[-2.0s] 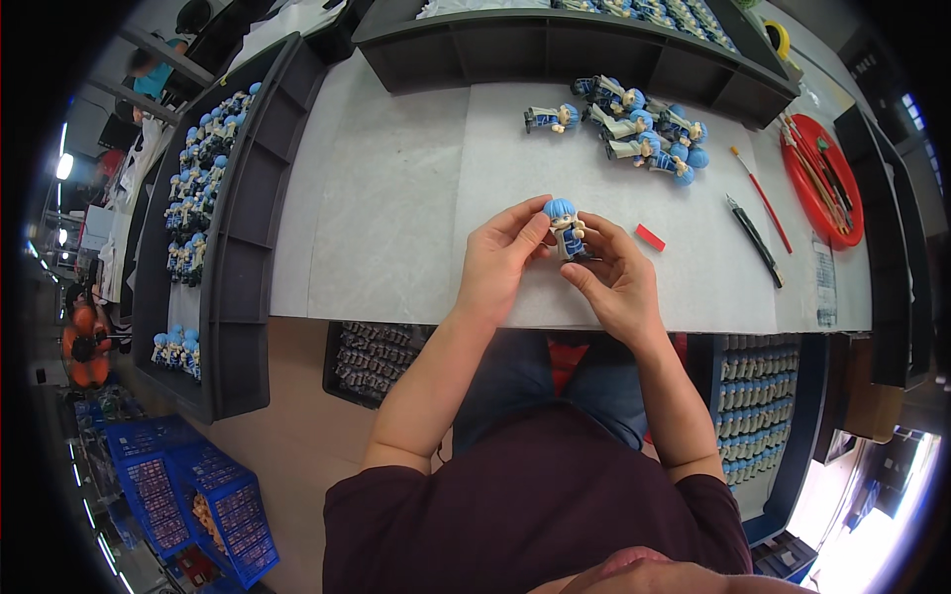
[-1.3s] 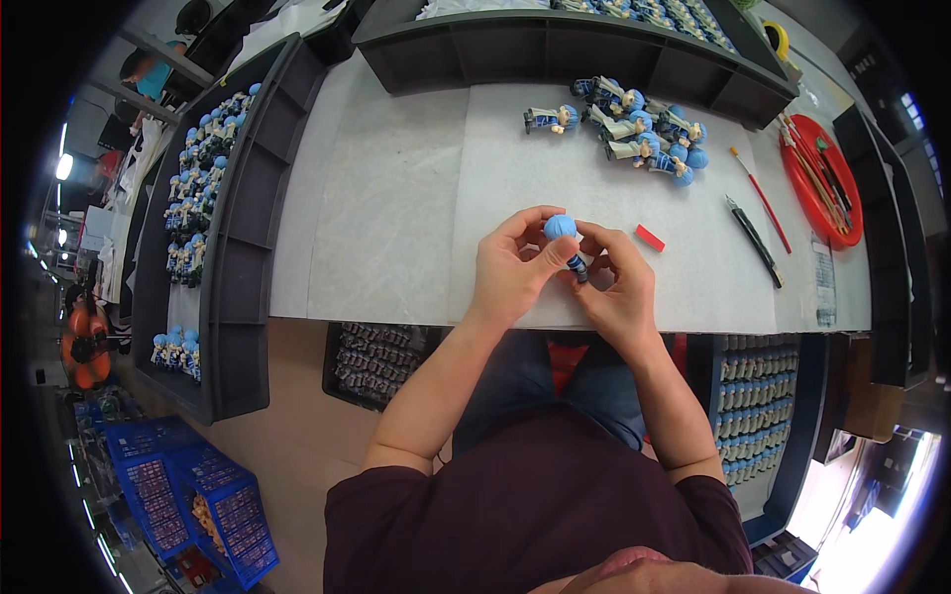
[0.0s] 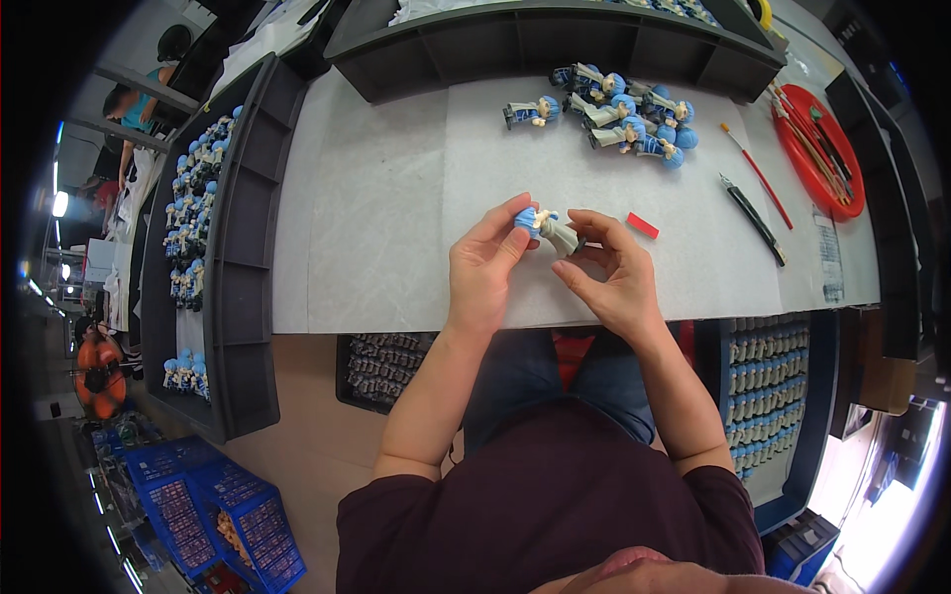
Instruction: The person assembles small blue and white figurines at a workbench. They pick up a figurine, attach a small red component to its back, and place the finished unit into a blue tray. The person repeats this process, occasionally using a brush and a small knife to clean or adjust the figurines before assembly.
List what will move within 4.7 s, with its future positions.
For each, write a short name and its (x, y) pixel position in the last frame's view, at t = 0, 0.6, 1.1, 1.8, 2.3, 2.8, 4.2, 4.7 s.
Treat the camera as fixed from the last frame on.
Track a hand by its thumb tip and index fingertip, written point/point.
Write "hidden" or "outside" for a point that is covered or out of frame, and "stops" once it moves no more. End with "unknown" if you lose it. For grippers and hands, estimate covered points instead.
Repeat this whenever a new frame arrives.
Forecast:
blue-haired figurine: (545, 229) (689, 239) (762, 485) hidden hidden hidden hidden hidden
blue-haired figurine: (532, 111) (532, 111) (532, 111) (532, 111) (534, 161) (554, 235) (551, 237) (547, 232)
left hand: (526, 229)/(526, 196) (515, 232)/(515, 201) (498, 222)/(503, 201) (522, 166)/(524, 144) (547, 167)/(531, 119) (528, 217)/(541, 198) (527, 221)/(533, 198) (521, 218)/(526, 194)
right hand: (560, 261)/(572, 211) (690, 260)/(721, 232) (760, 485)/(768, 485) (792, 453)/(804, 450) (699, 304)/(698, 289) (570, 254)/(566, 228) (559, 267)/(573, 218) (568, 260)/(578, 216)

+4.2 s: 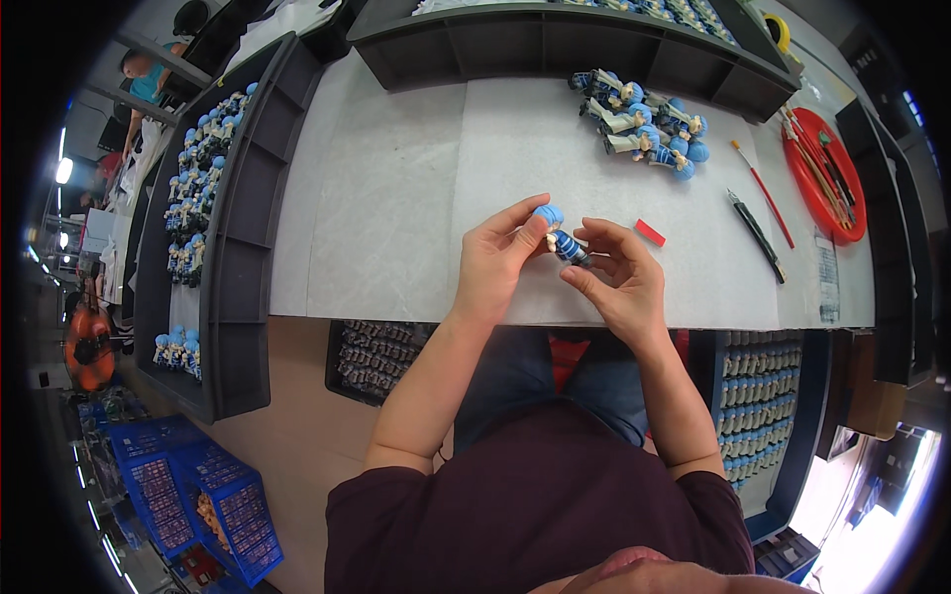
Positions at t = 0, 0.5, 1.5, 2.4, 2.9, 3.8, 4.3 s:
blue-haired figurine: (562, 238) (558, 232) (562, 232) (561, 245) (558, 246) (740, 495) hidden
left hand: (540, 220)/(547, 198) (534, 216)/(540, 194) (544, 237)/(544, 198) (543, 256)/(543, 228) (534, 252)/(535, 219) (493, 205)/(500, 193) (560, 218)/(564, 203)
right hand: (568, 268)/(585, 221) (577, 261)/(590, 219) (575, 263)/(595, 214) (572, 267)/(595, 213) (569, 266)/(577, 230) (741, 496)/(747, 494) (750, 494)/(758, 498)

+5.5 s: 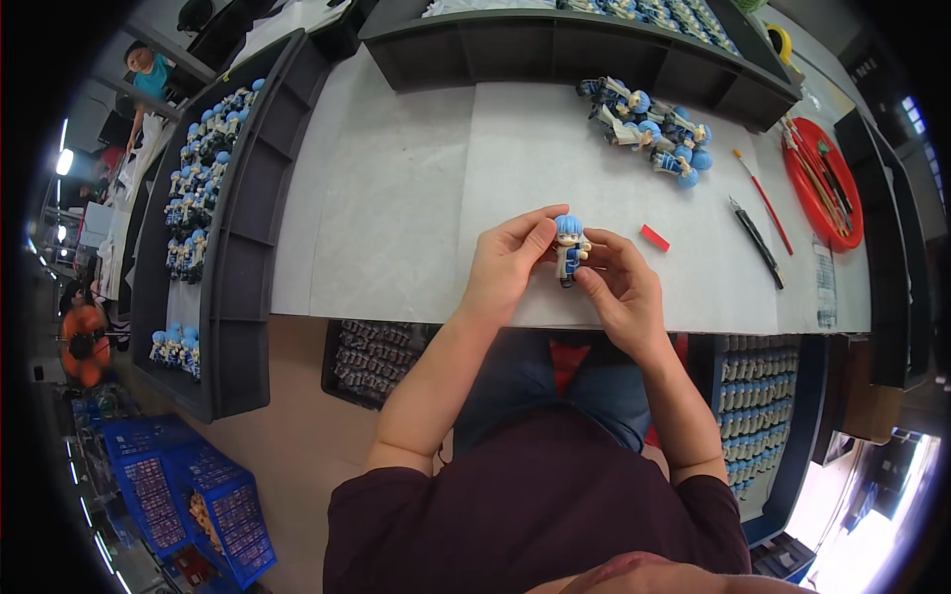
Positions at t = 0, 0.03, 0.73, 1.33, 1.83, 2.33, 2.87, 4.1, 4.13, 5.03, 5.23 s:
blue-haired figurine: (632, 132) (632, 132) (632, 132) (632, 132) (632, 132) (632, 132) (632, 132) (632, 132) (632, 132) (579, 211) (557, 233)
left hand: (546, 222)/(564, 210) (546, 223)/(564, 211) (534, 212)/(557, 205) (545, 225)/(559, 207) (552, 233)/(558, 205) (551, 237)/(557, 207) (543, 246)/(548, 217) (526, 236)/(525, 223) (539, 237)/(539, 226) (577, 185)/(584, 163) (541, 210)/(554, 191)
right hand: (579, 269)/(584, 230) (579, 270)/(584, 231) (566, 284)/(584, 231) (572, 282)/(589, 231) (576, 279)/(597, 225) (571, 284)/(598, 224) (576, 271)/(592, 231) (747, 478)/(751, 477) (744, 486)/(750, 484) (683, 316)/(693, 291) (586, 266)/(591, 229)

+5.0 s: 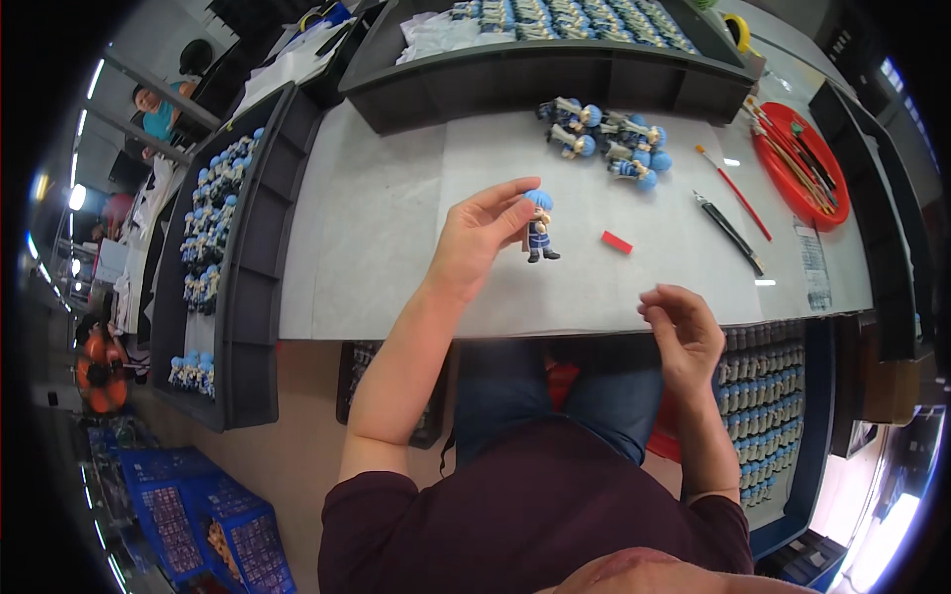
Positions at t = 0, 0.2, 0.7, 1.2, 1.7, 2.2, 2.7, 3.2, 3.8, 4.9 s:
blue-haired figurine: (539, 224) (524, 248) (536, 256) (533, 258) (539, 253) (544, 255) (543, 257) (541, 262) (788, 334) hidden
left hand: (529, 200)/(538, 180) (503, 228)/(515, 210) (505, 228)/(524, 221) (503, 229)/(524, 221) (512, 248)/(518, 217) (524, 258)/(529, 224) (524, 265)/(525, 221) (523, 277)/(523, 227) (486, 246)/(496, 226) (546, 182)/(550, 168)
right hand: (654, 312)/(660, 286) (549, 275)/(552, 240) (555, 267)/(548, 242) (541, 285)/(549, 241) (543, 283)/(557, 234) (548, 281)/(561, 232) (539, 288)/(560, 232) (544, 280)/(555, 241) (788, 354)/(804, 348) (788, 480)/(793, 483)

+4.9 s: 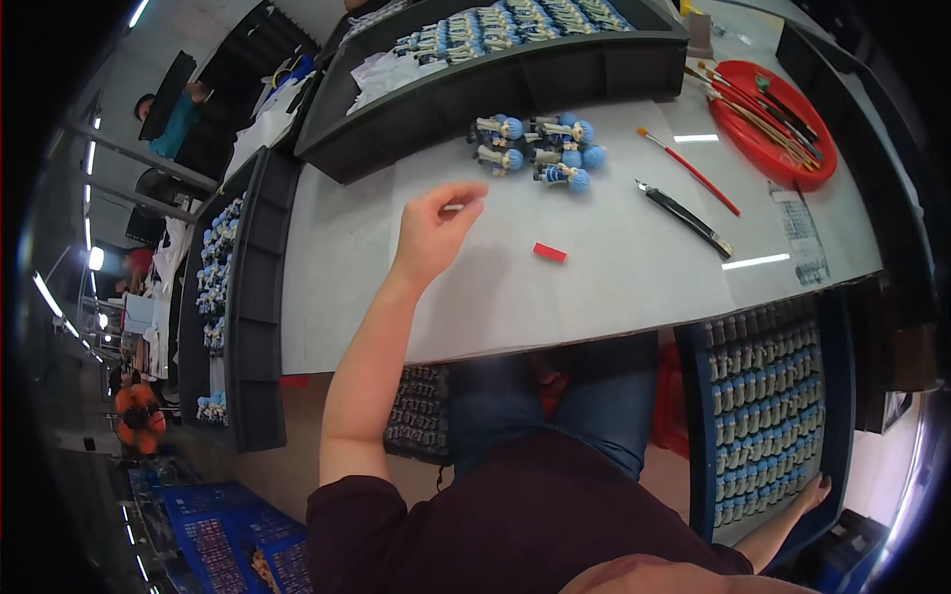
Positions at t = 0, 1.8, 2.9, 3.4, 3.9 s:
blue-haired figurine: (498, 128) (489, 250) stops
left hand: (485, 201)/(489, 186) (473, 233)/(487, 214) (449, 232)/(467, 216) (449, 230)/(470, 217) (462, 248)/(466, 211)

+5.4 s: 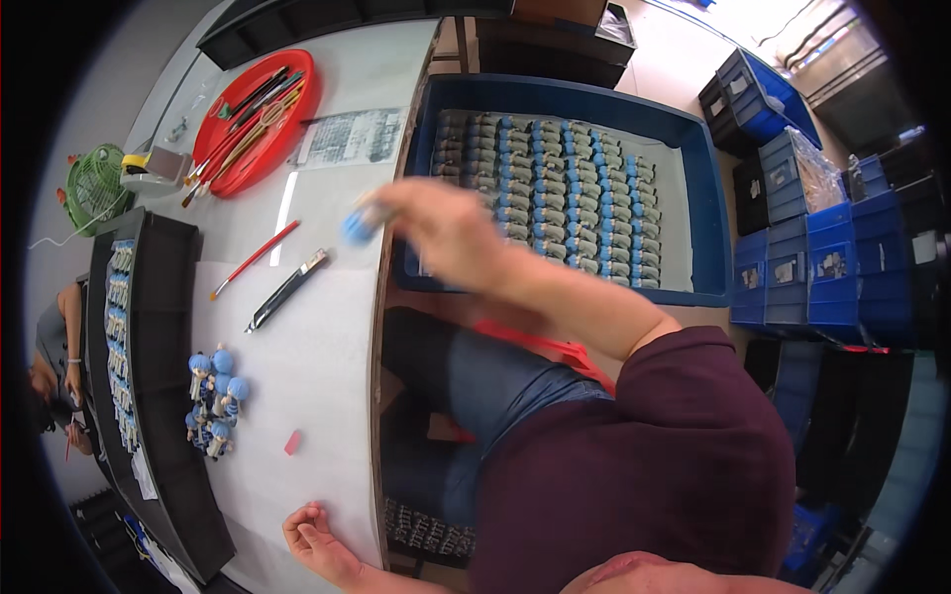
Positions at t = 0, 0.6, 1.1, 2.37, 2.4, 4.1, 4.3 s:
blue-haired figurine: (370, 220) (648, 161) hidden hidden hidden hidden hidden
left hand: (296, 522)/(303, 513) (300, 523)/(295, 515) (300, 521)/(300, 513) (295, 525)/(298, 516) (295, 525)/(298, 516) (219, 443)/(200, 431) (222, 453)/(206, 448)
right hand: (407, 221)/(389, 197) (644, 158)/(642, 148) (660, 158)/(656, 141) (657, 223)/(650, 222) (657, 222)/(651, 222) (654, 220)/(642, 214) (645, 242)/(630, 241)

